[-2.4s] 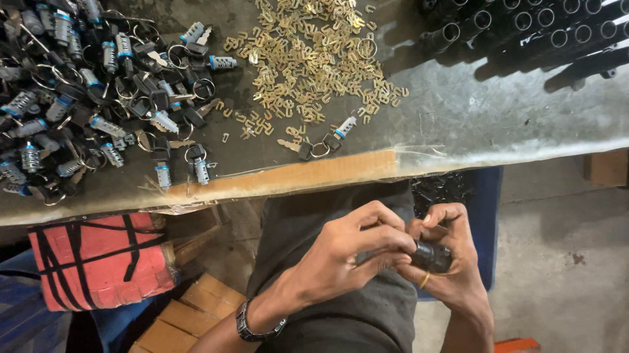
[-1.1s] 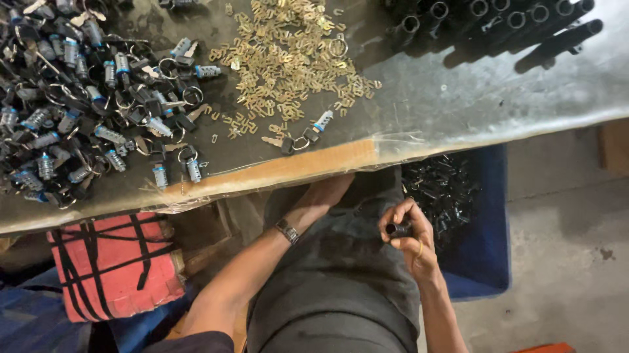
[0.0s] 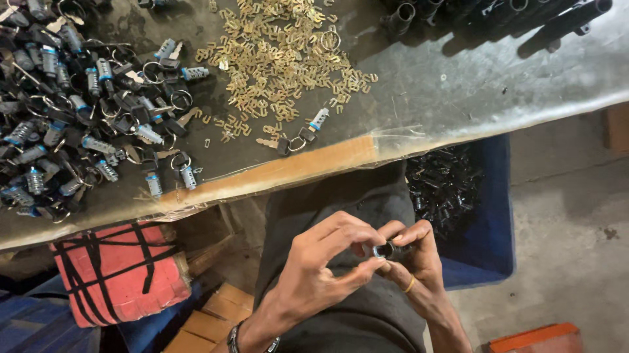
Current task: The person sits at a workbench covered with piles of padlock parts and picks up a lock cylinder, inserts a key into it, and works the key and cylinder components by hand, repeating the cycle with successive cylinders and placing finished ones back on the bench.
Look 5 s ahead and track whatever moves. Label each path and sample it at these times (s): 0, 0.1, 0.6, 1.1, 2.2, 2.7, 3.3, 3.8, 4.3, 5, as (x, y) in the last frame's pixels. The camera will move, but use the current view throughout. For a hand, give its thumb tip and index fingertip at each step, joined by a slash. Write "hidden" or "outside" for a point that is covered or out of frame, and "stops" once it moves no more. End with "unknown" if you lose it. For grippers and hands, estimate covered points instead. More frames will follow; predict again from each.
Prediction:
black tubular lock housing: (392, 251) (388, 251) (390, 243) (381, 222) (381, 234) (383, 251) (388, 237) (376, 228) hidden hidden
silver and blue lock cylinder with keys: (318, 120) (318, 120) (318, 120) (318, 125) (355, 239) (351, 256) (358, 238) (360, 228) hidden hidden
small silver ring insert: (376, 252) (374, 252) (384, 243) (374, 223) hidden hidden hidden hidden hidden hidden
left hand: (380, 262)/(379, 239) (377, 265)/(374, 242) (342, 222)/(328, 183) (314, 140)/(307, 125) (338, 246)/(345, 268) (335, 269)/(346, 285) (340, 245)/(346, 273) (360, 239)/(341, 232) (385, 241)/(384, 220) (188, 83)/(178, 57)
right hand: (380, 265)/(400, 241) (378, 265)/(397, 242) (379, 257)/(397, 232) (363, 233)/(372, 209) (355, 251)/(350, 224) (394, 253)/(387, 239) (411, 220)/(396, 217) (387, 207)/(381, 214) (456, 186)/(454, 183) (336, 221)/(333, 211)

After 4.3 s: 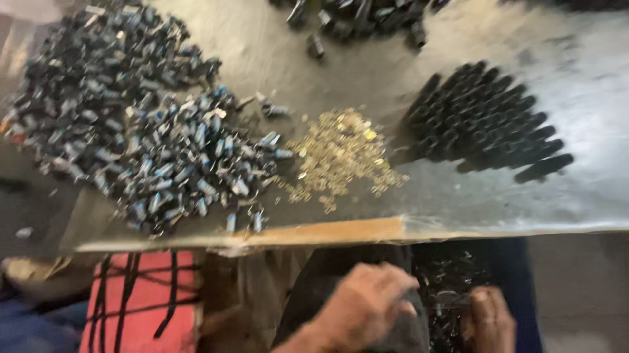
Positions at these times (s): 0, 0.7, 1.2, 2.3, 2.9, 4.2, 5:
black tubular lock housing: (548, 167) (548, 167) (548, 167) (548, 167) (548, 167) (599, 186) (417, 314)
silver and blue lock cylinder with keys: (283, 154) (281, 152) (369, 267) (382, 290) (378, 289) (360, 270) (381, 299)
left hand: (405, 311)/(405, 289) (276, 160)/(277, 143) (350, 273)/(348, 243) (364, 287)/(364, 274) (371, 286)/(368, 275) (349, 270)/(371, 270) (364, 300)/(371, 335)
right hand: (473, 287)/(472, 285) (360, 290)/(359, 280) (352, 278)/(353, 262) (398, 289)/(375, 309) (396, 289)/(377, 314) (571, 178)/(588, 176) (438, 304)/(429, 302)

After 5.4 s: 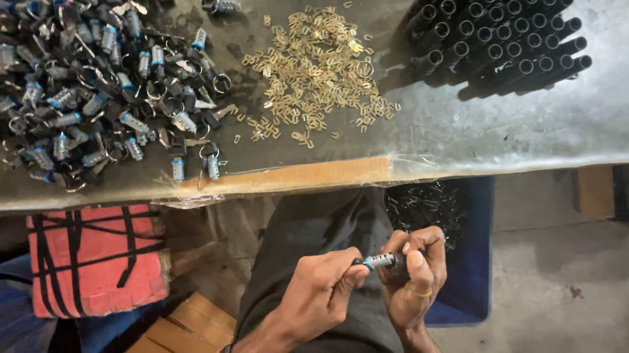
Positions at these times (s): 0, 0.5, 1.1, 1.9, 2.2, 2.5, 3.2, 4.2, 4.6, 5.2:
silver and blue lock cylinder with keys: (379, 261) (387, 261) (394, 262) hidden hidden hidden hidden hidden hidden hidden
silver and blue lock cylinder with keys: hidden hidden hidden hidden (225, 89) (326, 233) (370, 216) (372, 225) (365, 230) (366, 251)
left hand: (367, 269)/(352, 275) (376, 272)/(362, 266) (393, 275)/(385, 261) (210, 71)/(222, 62) (233, 94)/(223, 85) (329, 258)/(320, 219) (327, 193)/(324, 171) (353, 233)/(361, 220) (362, 233)/(361, 224) (365, 253)/(369, 239)
right hand: (416, 252)/(414, 248) (415, 250)/(416, 250) (411, 247)/(405, 253) (374, 234)/(371, 227) (353, 233)/(348, 222) (337, 237)/(317, 227) (381, 223)/(354, 222) (375, 235)/(361, 227) (369, 241)/(356, 240) (367, 260)/(360, 258)

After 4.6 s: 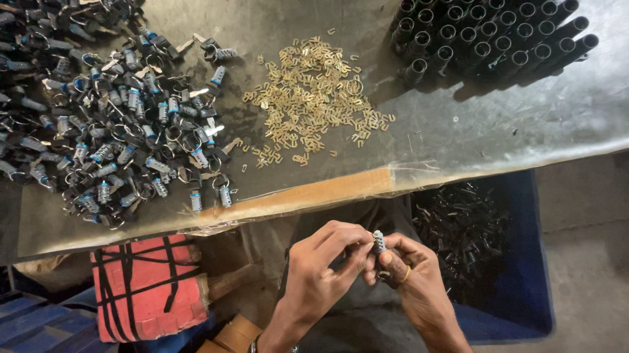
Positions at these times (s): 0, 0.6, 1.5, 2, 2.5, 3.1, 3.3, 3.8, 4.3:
black tubular lock housing: (574, 53) (574, 53) (560, 125) (456, 271) (418, 271) (424, 271) (418, 277) hidden hidden
silver and blue lock cylinder with keys: (378, 242) (377, 263) (351, 240) (370, 252) (388, 272) (394, 274) (398, 280) hidden hidden
left hand: (367, 245)/(364, 237) (374, 265)/(378, 252) (351, 242)/(360, 237) (355, 259)/(376, 274) (375, 279)/(382, 304) (381, 285)/(369, 282) (392, 292)/(380, 288) (229, 183)/(236, 175) (233, 193)/(214, 179)
right hand: (382, 253)/(371, 252) (381, 273)/(375, 271) (539, 120)/(572, 113) (481, 270)/(461, 254) (439, 257)/(435, 256) (422, 254)/(423, 260) (415, 258)/(420, 261) (481, 244)/(501, 226) (378, 253)/(378, 236)

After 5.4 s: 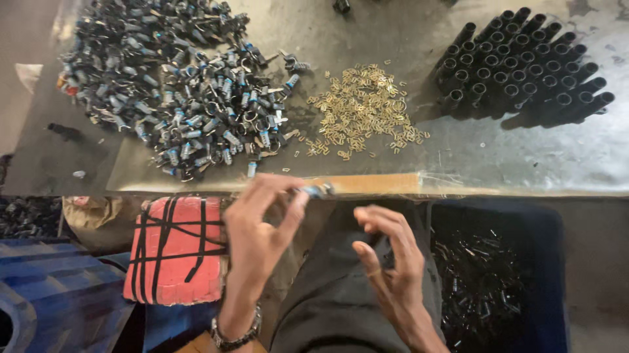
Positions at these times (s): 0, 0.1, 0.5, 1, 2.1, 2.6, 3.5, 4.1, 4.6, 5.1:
silver and blue lock cylinder with keys: (313, 191) (335, 219) (366, 263) (356, 268) (379, 259) (399, 267) (403, 270) (413, 266) (396, 268) (396, 270)
left hand: (300, 195)/(297, 186) (324, 220)/(323, 208) (355, 269)/(369, 252) (305, 254)/(310, 244) (379, 202)/(374, 176) (364, 254)/(366, 248) (393, 269)/(391, 262) (392, 263)/(391, 254) (388, 263)/(384, 255) (388, 267)/(385, 257)
right hand: (354, 240)/(365, 217) (345, 251)/(364, 214) (361, 273)/(371, 251) (352, 286)/(357, 263) (371, 265)/(376, 261) (399, 277)/(391, 271) (398, 276)/(405, 273) (421, 270)/(409, 263) (401, 279)/(399, 274) (400, 282)/(402, 276)

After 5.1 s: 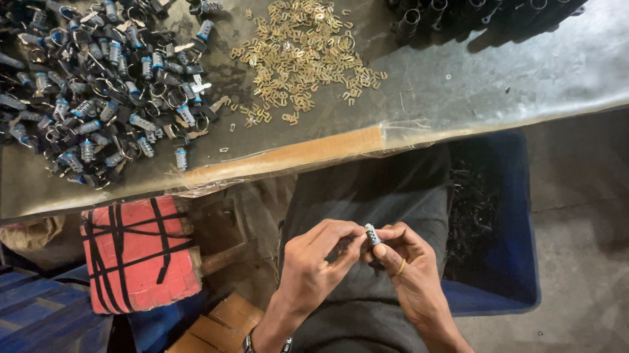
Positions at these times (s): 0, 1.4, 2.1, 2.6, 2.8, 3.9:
black tubular lock housing: (564, 10) (564, 10) (625, 45) (417, 263) (418, 263) (480, 249)
silver and blue lock cylinder with keys: (371, 235) (373, 250) (347, 227) (358, 245) (383, 262) (456, 243)
left hand: (361, 239)/(356, 230) (375, 258)/(376, 246) (346, 227)/(361, 219) (331, 243)/(340, 277) (365, 266)/(376, 294) (354, 239)/(351, 218)
right hand: (377, 248)/(379, 240) (391, 250)/(399, 224) (602, 52)/outside (451, 258)/(431, 249) (450, 250)/(434, 249) (503, 236)/(486, 234)

